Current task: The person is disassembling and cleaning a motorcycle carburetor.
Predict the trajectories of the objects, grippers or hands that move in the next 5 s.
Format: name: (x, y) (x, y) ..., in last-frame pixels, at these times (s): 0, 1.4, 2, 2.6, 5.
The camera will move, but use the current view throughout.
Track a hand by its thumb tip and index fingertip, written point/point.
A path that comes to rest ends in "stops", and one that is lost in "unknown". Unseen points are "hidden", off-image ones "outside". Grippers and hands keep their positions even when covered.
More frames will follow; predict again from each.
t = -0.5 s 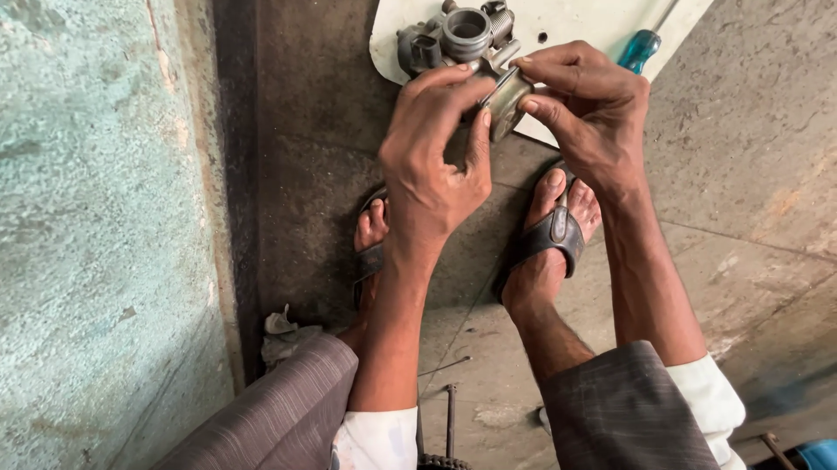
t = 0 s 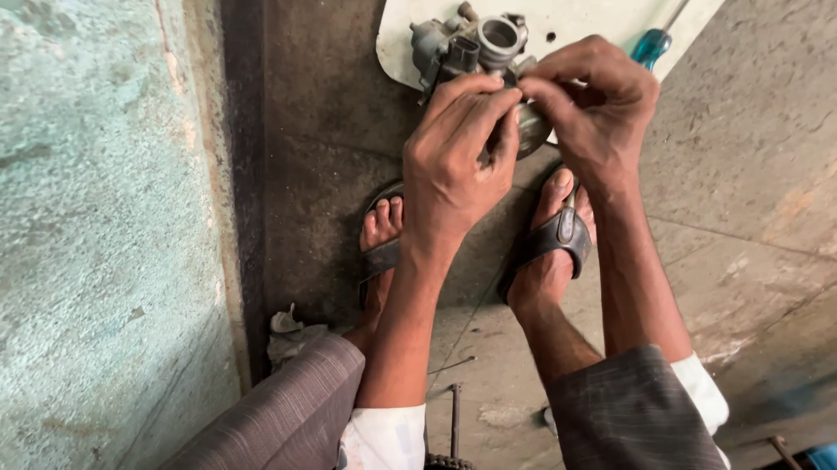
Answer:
metal carburetor with round cap: (480, 63) (464, 56) (459, 66) (461, 62) (459, 84)
left hand: (511, 110)/(513, 91) (499, 125)/(529, 71) (522, 122)/(501, 79) (522, 117)/(503, 82) (515, 123)/(488, 107)
right hand: (533, 83)/(537, 76) (485, 132)/(537, 79) (493, 113)/(522, 74) (500, 114)/(525, 76) (644, 4)/(641, 5)

